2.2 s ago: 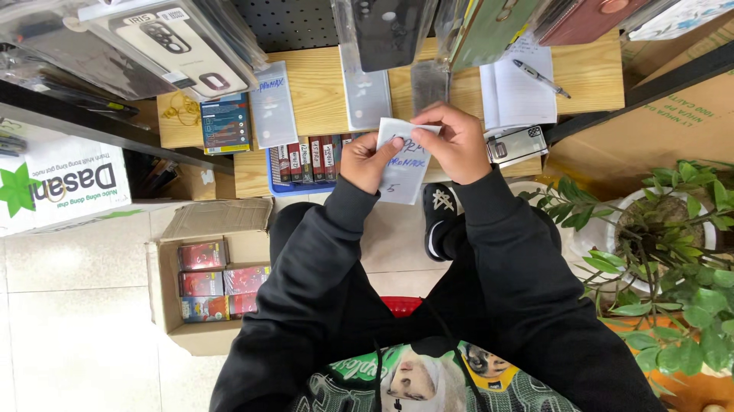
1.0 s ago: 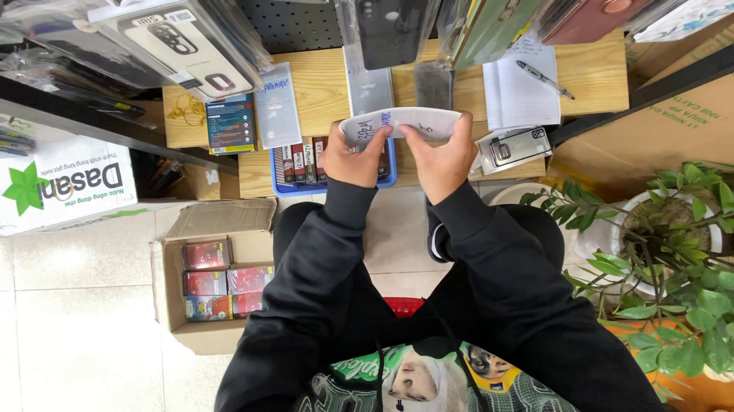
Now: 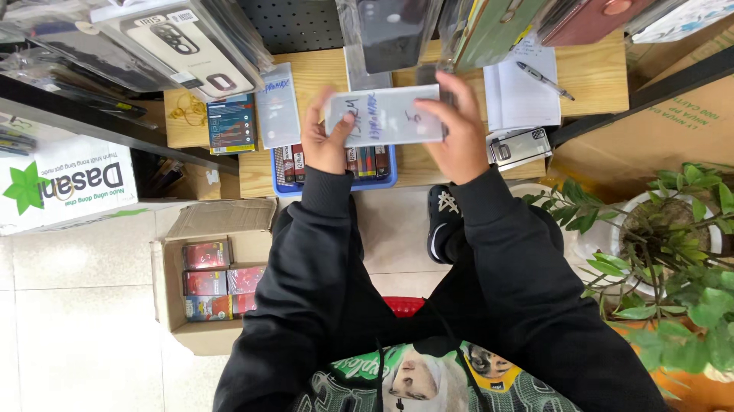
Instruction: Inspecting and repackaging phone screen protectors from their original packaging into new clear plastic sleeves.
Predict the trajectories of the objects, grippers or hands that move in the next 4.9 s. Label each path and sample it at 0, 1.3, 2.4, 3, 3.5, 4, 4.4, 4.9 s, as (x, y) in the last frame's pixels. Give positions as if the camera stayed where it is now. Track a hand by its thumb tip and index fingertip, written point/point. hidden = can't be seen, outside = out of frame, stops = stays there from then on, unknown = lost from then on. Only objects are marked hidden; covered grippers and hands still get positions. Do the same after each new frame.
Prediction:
white sleeve marked 14ProMax and 5: (385, 117) (396, 116) (356, 87) (375, 94) stops
white sleeve marked 13ProMax: (278, 106) (278, 106) (278, 106) (272, 107) (284, 101) (376, 132) (377, 158) (373, 155)
left hand: (349, 109)/(329, 86) (368, 120)/(357, 109) (374, 129)/(360, 111) (305, 122)/(290, 123) (296, 145)/(309, 147) (403, 160)/(389, 150) (380, 126)/(390, 124) (333, 122)/(397, 124)
right hand: (410, 128)/(419, 96) (429, 112)/(437, 106) (372, 129)/(367, 106) (385, 121)/(381, 104) (405, 133)/(403, 128) (398, 135)/(402, 139) (403, 162)/(396, 176) (380, 175)/(385, 190)

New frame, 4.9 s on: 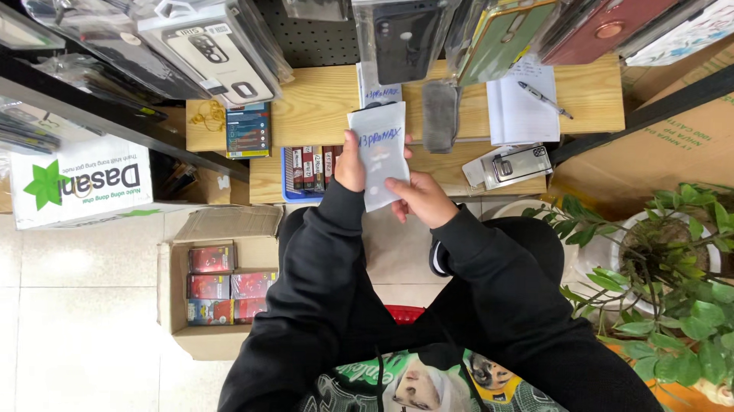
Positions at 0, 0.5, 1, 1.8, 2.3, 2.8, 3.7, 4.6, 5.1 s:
white sleeve marked 13ProMax: (381, 156) (368, 149) (440, 207) (445, 226) (416, 250) (383, 145) (335, 118) (386, 148) (339, 118)
screen protector with dark red cartoon backing: hidden (356, 92) (451, 151) (470, 149) (424, 195) (407, 182) (369, 156) (402, 193) (370, 157)
left hand: (345, 125)/(404, 130) (327, 123)/(392, 122) (414, 162)/(469, 188) (432, 190)/(478, 203) (398, 161)/(453, 172) (377, 150)/(433, 162) (332, 127)/(384, 120) (385, 164)/(418, 161) (339, 125)/(390, 127)
right hand: (386, 179)/(391, 193) (394, 184)/(393, 191) (491, 142)/(437, 118) (526, 105)/(482, 85) (462, 132)/(426, 120) (451, 152)/(439, 110) (381, 223)/(359, 189) (430, 186)/(412, 140) (372, 248)/(347, 210)

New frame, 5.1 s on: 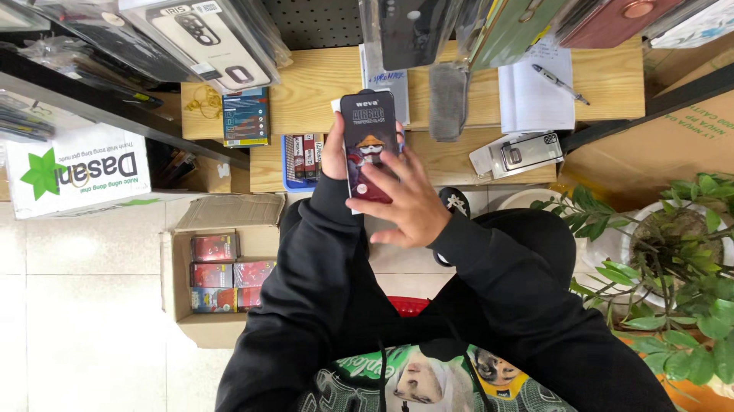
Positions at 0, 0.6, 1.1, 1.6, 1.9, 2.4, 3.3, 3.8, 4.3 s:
white sleeve marked 13ProMax: (337, 106) (365, 120) (379, 225) (388, 136) (379, 128) (375, 126) (360, 130) (340, 107) (339, 108)
screen protector with dark red cartoon backing: (370, 147) (386, 162) (404, 182) (400, 177) (401, 168) (407, 165) (330, 131) (377, 147) (378, 148)
left hand: (338, 113)/(392, 115) (360, 119)/(413, 125) (391, 140)/(428, 154) (392, 137)/(415, 130) (395, 128)/(418, 133) (376, 136)/(412, 128) (304, 109)/(347, 87) (340, 115)/(389, 108) (340, 117)/(392, 107)
right hand: (372, 243)/(347, 203) (383, 216)/(358, 187) (419, 178)/(399, 134) (402, 178)/(394, 130) (421, 154)/(420, 106) (430, 151)/(438, 100) (398, 208)/(376, 164) (413, 189)/(401, 133) (416, 176)/(400, 129)

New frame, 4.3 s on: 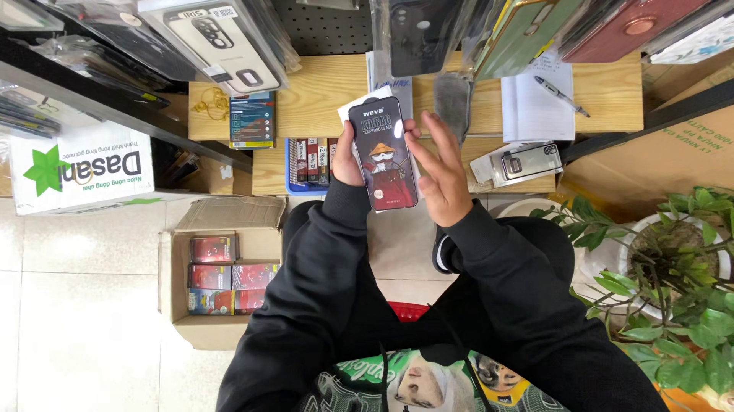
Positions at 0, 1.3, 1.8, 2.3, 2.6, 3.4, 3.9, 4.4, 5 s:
white sleeve marked 13ProMax: (347, 113) (382, 190) (406, 112) (386, 210) (377, 208) (397, 177) (411, 183) (407, 179) (426, 172)
screen protector with dark red cartoon backing: (384, 153) (375, 145) (401, 159) (381, 154) (385, 152) (416, 174) (426, 181) (421, 177) (436, 184)
left hand: (347, 122)/(399, 113) (329, 119)/(356, 95) (364, 124)/(397, 104) (345, 117)/(386, 97) (344, 120)/(375, 93) (396, 139)/(416, 111) (432, 163)/(432, 123) (418, 151)/(423, 122) (449, 191)/(437, 123)
right hand: (422, 181)/(407, 135) (423, 227)/(403, 177) (402, 255)/(379, 213) (427, 253)/(408, 211) (412, 250)/(391, 207) (426, 220)/(400, 180) (441, 177)/(431, 132) (406, 187)/(429, 116) (435, 161)/(452, 99)

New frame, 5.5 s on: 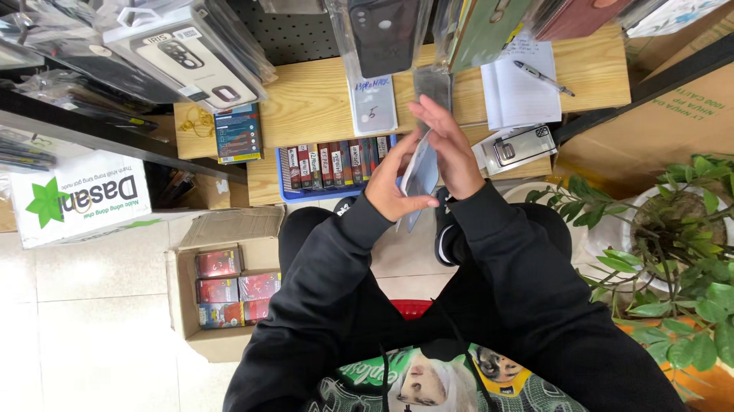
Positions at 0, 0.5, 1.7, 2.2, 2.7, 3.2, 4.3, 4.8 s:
white sleeve marked 13ProMax: (417, 174) (415, 170) (385, 153) (387, 156) (387, 143) (406, 157) (335, 124) (340, 122)
screen protector with dark red cartoon backing: (427, 177) (427, 170) (446, 146) (438, 151) (429, 149) (414, 139) (370, 145) (373, 147)
gray cleaning cloth: (432, 87) (432, 87) (432, 87) (432, 87) (432, 87) (432, 87) (436, 107) (435, 140)
left hand: (440, 205)/(415, 128) (438, 200)/(408, 124) (385, 141)/(387, 126) (381, 139)/(394, 135) (391, 138)/(400, 123) (415, 158)/(416, 119) (337, 134)/(388, 121) (345, 132)/(387, 124)
right hand: (429, 138)/(422, 96) (429, 123)/(418, 105) (493, 107)/(437, 88) (484, 115)/(431, 96) (466, 126)/(435, 88) (410, 150)/(426, 101) (438, 98)/(451, 87) (441, 115)/(442, 106)

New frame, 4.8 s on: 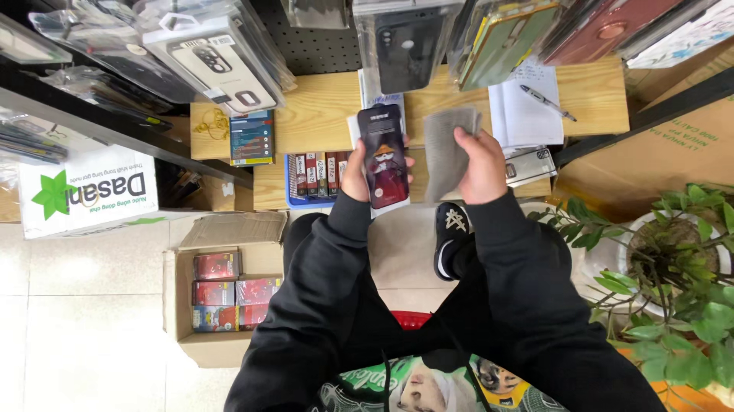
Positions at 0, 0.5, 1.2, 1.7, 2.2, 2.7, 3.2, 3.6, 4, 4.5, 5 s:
white sleeve marked 13ProMax: (354, 129) (396, 154) (325, 129) (403, 152) (400, 154) (389, 141) (380, 133) (353, 122) (343, 123) (394, 133) (366, 140)
screen protector with dark red cartoon backing: (384, 156) (413, 176) (361, 147) (415, 181) (409, 193) (404, 189) (399, 179) (380, 160) (377, 162) (398, 211) (395, 143)
gray cleaning cloth: (447, 151) (442, 137) (397, 178) (445, 137) (425, 145) (416, 151) (403, 169) (385, 199) (432, 155) (417, 154) (410, 162)
left hand: (359, 140)/(399, 134) (403, 158)/(420, 151) (335, 139)/(369, 119) (409, 157)/(419, 151) (406, 157)/(417, 146) (399, 149)/(408, 147) (372, 145)/(403, 148) (347, 137)/(396, 133) (347, 139)/(387, 128) (391, 156)/(407, 145) (372, 157)/(396, 146)
right hand: (453, 128)/(454, 120) (439, 131)/(454, 131) (390, 178)/(405, 177) (440, 129)/(450, 136) (428, 139)/(429, 143) (422, 144)/(419, 149) (405, 163)/(403, 161) (385, 192)/(385, 192) (429, 153)/(426, 151) (408, 176)/(402, 150) (394, 192)/(383, 166)

